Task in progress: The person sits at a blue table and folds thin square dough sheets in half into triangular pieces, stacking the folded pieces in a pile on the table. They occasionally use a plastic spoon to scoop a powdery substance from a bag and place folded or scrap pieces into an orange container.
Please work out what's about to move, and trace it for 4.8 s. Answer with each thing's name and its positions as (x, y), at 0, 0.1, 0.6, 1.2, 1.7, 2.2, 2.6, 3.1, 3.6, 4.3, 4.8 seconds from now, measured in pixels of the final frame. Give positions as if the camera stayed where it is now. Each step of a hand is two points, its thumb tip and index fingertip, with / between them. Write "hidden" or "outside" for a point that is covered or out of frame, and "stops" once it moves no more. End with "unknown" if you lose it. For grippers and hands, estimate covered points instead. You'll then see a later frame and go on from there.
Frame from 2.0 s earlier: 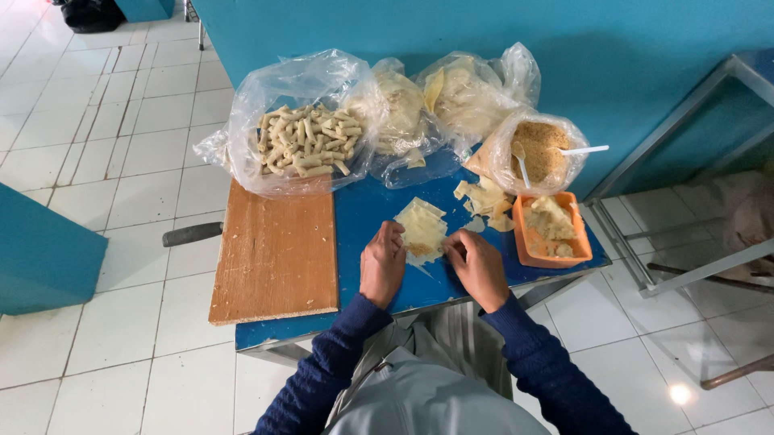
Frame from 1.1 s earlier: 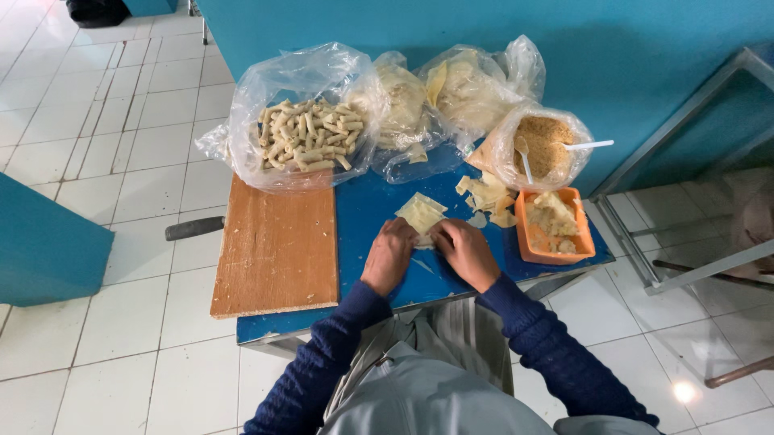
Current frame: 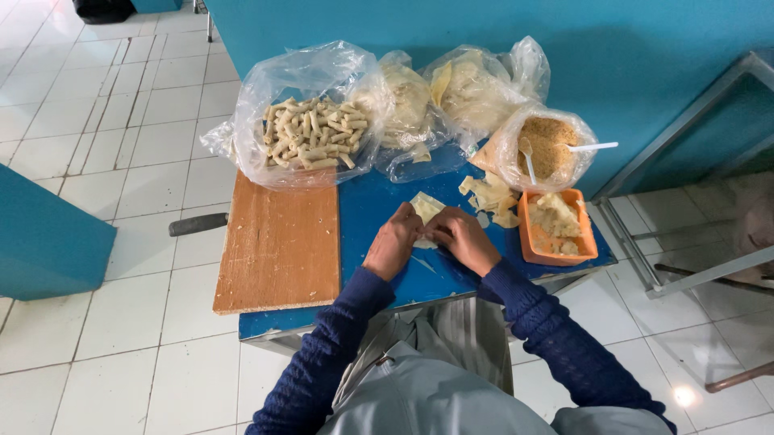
white plastic spoon: (530, 167) (530, 167) (530, 167) (530, 167) (530, 167) (530, 167) (530, 167) (526, 158) (529, 161) (455, 222) (438, 232)
left hand: (418, 234)/(418, 230) (415, 231)/(416, 230) (419, 235)/(419, 228) (420, 261)/(423, 237) (427, 264)/(427, 239) (426, 266)/(428, 243) (424, 266)/(428, 243) (420, 264)/(426, 242) (418, 264)/(424, 242) (402, 241)/(395, 229) (404, 237)/(400, 230)
right hand: (428, 234)/(428, 227) (428, 234)/(428, 225) (430, 235)/(428, 226) (447, 222)/(423, 201) (428, 211)/(421, 186) (380, 129)/(369, 110) (570, 151)/(562, 139) (527, 162)/(536, 149) (533, 162)/(534, 155) (466, 230)/(462, 219) (463, 243)/(448, 230)

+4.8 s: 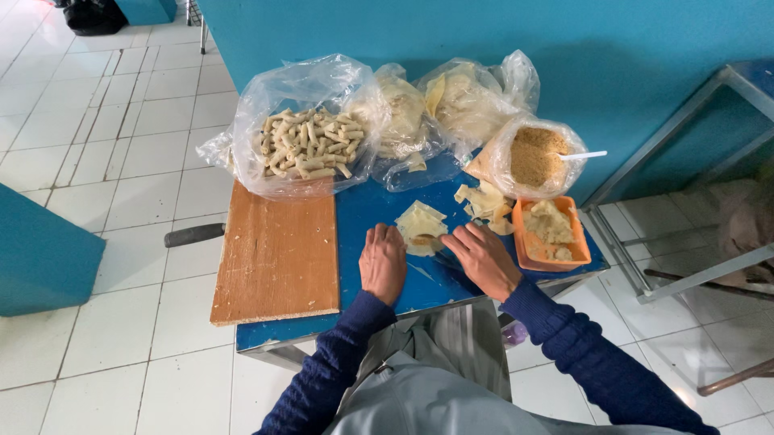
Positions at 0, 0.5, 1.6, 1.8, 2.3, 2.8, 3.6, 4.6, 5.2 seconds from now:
white plastic spoon: (434, 240) (529, 176) (441, 237) (435, 241) (453, 226) (535, 171) stops
left hand: (401, 246)/(396, 239) (401, 246)/(403, 238) (403, 243)/(403, 230) (406, 242)/(404, 230) (408, 240)/(409, 228) (412, 248)/(413, 234) (418, 258)/(415, 238) (418, 256)/(416, 240) (411, 239)/(412, 237)
right hand: (459, 251)/(444, 238) (538, 189)/(537, 178) (453, 241)/(447, 234) (454, 248)/(446, 238) (472, 237)/(463, 224) (488, 217)/(476, 210) (444, 243)/(437, 235) (436, 251)/(433, 235) (430, 236)/(433, 234)

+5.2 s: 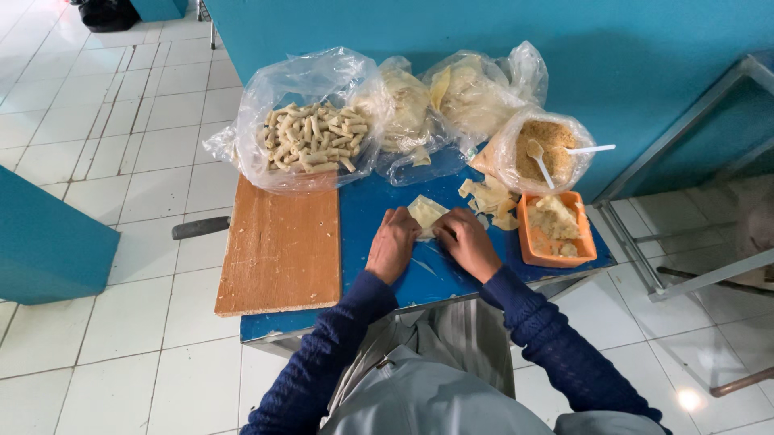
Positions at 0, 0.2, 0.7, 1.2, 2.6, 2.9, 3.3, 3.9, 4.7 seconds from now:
thin pale dough wrapper: (426, 221) (425, 220) (426, 217) (424, 216) (423, 211) (421, 213) (417, 177) hidden hidden
left hand: (416, 233)/(417, 232) (415, 229)/(416, 226) (424, 235)/(420, 229) (420, 229)/(418, 227) (418, 253)/(419, 232) (421, 256)/(422, 233) (426, 255)/(424, 233) (402, 224)/(400, 213) (414, 214)/(406, 208)
right hand: (435, 231)/(438, 229) (435, 230)/(436, 225) (435, 231)/(432, 227) (432, 233)/(431, 226) (442, 219)/(424, 196) (428, 217)/(418, 205) (418, 172)/(415, 161) (540, 152)/(534, 135) (537, 159)/(549, 157)

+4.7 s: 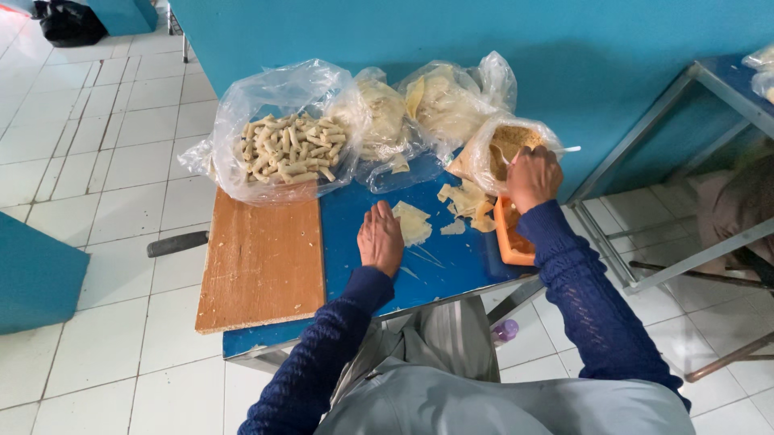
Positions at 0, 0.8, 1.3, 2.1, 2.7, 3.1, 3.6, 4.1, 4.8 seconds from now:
white plastic spoon: (507, 161) (505, 167) (438, 215) (433, 227) (512, 159) stops
left hand: (396, 221)/(387, 215) (384, 224)/(385, 206) (387, 243)/(375, 234) (391, 234)/(387, 232) (399, 241)/(391, 231) (398, 252)/(396, 229) (393, 253)/(393, 228) (390, 251)/(393, 228) (388, 251)/(399, 231)
right hand: (511, 163)/(522, 161) (510, 166)/(511, 164) (455, 218)/(451, 214) (445, 229)/(445, 223) (453, 213)/(449, 210) (434, 230)/(438, 228) (432, 231)/(438, 227) (403, 237)/(409, 237) (414, 236)/(418, 230)

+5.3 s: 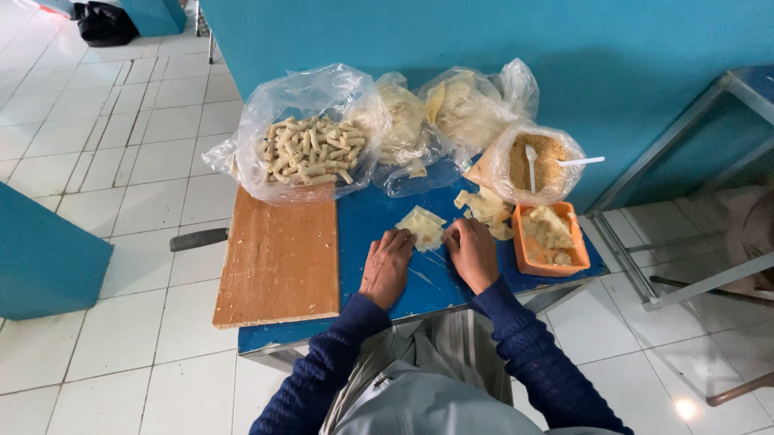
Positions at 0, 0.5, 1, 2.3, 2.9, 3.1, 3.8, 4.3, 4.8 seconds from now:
left hand: (408, 255)/(414, 236) (412, 257)/(415, 236) (413, 256)/(416, 235) (414, 232)/(417, 230) (413, 235)/(415, 231) (413, 230)/(413, 229) (410, 246)/(409, 230) (422, 262)/(420, 237) (429, 262)/(428, 234)
right hand: (446, 238)/(451, 235) (447, 235)/(454, 233) (439, 235)/(436, 230) (429, 236)/(425, 229) (428, 238)/(426, 230) (425, 231)/(424, 226) (432, 239)/(425, 230) (435, 225)/(417, 204) (421, 221)/(416, 219)

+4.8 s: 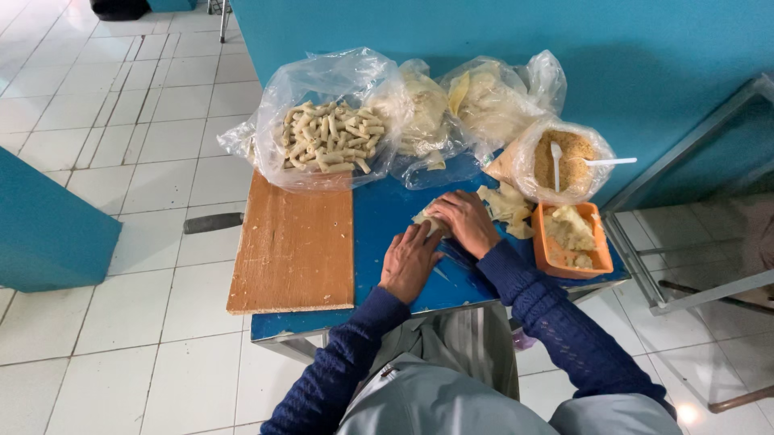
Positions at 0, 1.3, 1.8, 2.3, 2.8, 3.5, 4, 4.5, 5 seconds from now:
white plastic spoon: (556, 164) (552, 159) (555, 162) (544, 175) (491, 237) (455, 272) (567, 172) (558, 175) (558, 175)
thin pale dough wrapper: hidden (441, 220) (473, 229) (443, 261) stops
left hand: (442, 256)/(442, 228) (425, 207)/(420, 204) (465, 222)/(456, 220) (422, 265)/(421, 249) (418, 272)/(410, 248) (423, 271)/(419, 246) (434, 284)/(428, 256) (432, 290)/(433, 266) (436, 291)/(434, 267)
right hand: (435, 215)/(430, 212) (545, 173)/(562, 172) (559, 166)/(560, 162) (552, 179)/(549, 169) (508, 248)/(499, 235) (487, 289)/(468, 268) (573, 181)/(571, 172) (465, 274)/(471, 264) (460, 273)/(451, 265)

